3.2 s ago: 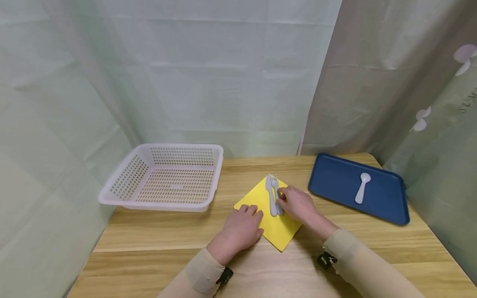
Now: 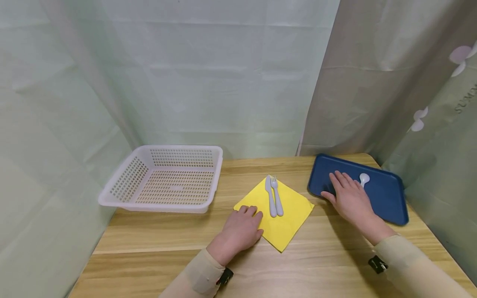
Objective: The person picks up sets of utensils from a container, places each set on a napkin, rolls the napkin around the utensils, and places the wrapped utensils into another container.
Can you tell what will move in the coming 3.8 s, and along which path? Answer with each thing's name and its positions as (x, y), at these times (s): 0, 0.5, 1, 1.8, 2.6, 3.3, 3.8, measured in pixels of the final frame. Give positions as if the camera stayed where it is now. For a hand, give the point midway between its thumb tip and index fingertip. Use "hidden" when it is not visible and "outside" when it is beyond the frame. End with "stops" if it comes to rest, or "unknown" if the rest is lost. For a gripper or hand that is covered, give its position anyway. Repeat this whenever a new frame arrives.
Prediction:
right hand: (319, 185) (330, 184) (336, 184) (348, 188) (359, 199) stops

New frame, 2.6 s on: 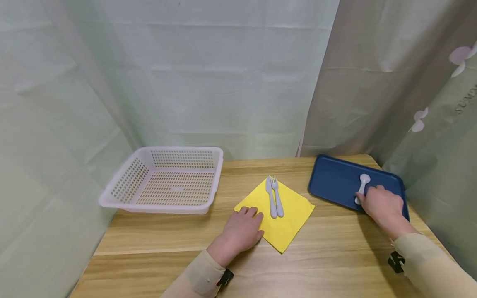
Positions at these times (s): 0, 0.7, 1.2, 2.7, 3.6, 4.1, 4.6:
gray plastic spoon: (361, 188) (362, 188) (361, 187) (356, 187) (350, 183) (343, 179) (333, 176)
right hand: (359, 200) (358, 199) (357, 199) (353, 200) (350, 195) (341, 190) (331, 188)

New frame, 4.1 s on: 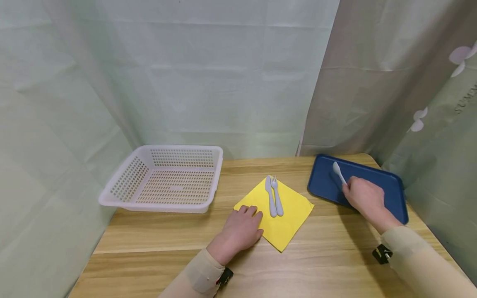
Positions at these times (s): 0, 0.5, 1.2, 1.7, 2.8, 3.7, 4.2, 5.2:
gray plastic spoon: (342, 178) (333, 175) (321, 174) (314, 175) (298, 180) (288, 189) (284, 188) (283, 189)
right hand: (340, 190) (330, 188) (320, 187) (314, 187) (295, 192) (283, 199) (280, 199) (276, 200)

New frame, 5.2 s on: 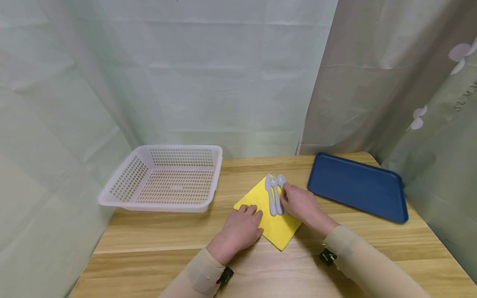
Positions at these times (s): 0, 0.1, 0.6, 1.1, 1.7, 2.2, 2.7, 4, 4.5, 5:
gray plastic spoon: (282, 188) (282, 188) (283, 189) (284, 191) (295, 192) stops
right hand: (276, 199) (276, 199) (275, 199) (276, 199) (278, 200) (281, 211) (284, 226) (284, 233) (283, 230) (283, 227)

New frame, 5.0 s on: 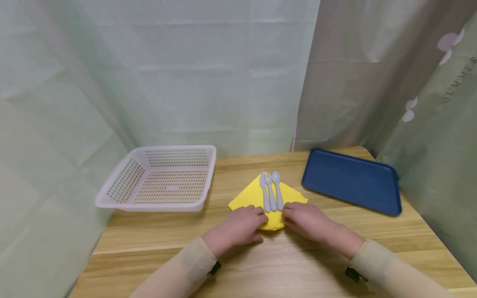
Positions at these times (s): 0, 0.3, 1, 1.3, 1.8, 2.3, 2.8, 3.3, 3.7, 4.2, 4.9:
left hand: (256, 234) (255, 230) (255, 217) (255, 211) (248, 205) (248, 199) (248, 199) (248, 199) (248, 199) (248, 199) (255, 203)
right hand: (278, 223) (278, 222) (276, 220) (276, 213) (276, 205) (275, 201) (275, 199) (275, 198) (275, 198) (271, 200) (271, 204)

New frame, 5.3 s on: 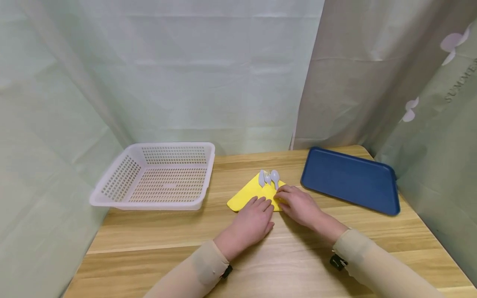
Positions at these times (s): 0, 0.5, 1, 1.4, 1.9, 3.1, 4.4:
right hand: (270, 202) (269, 203) (275, 201) (289, 199) (290, 201) (289, 207) (288, 208)

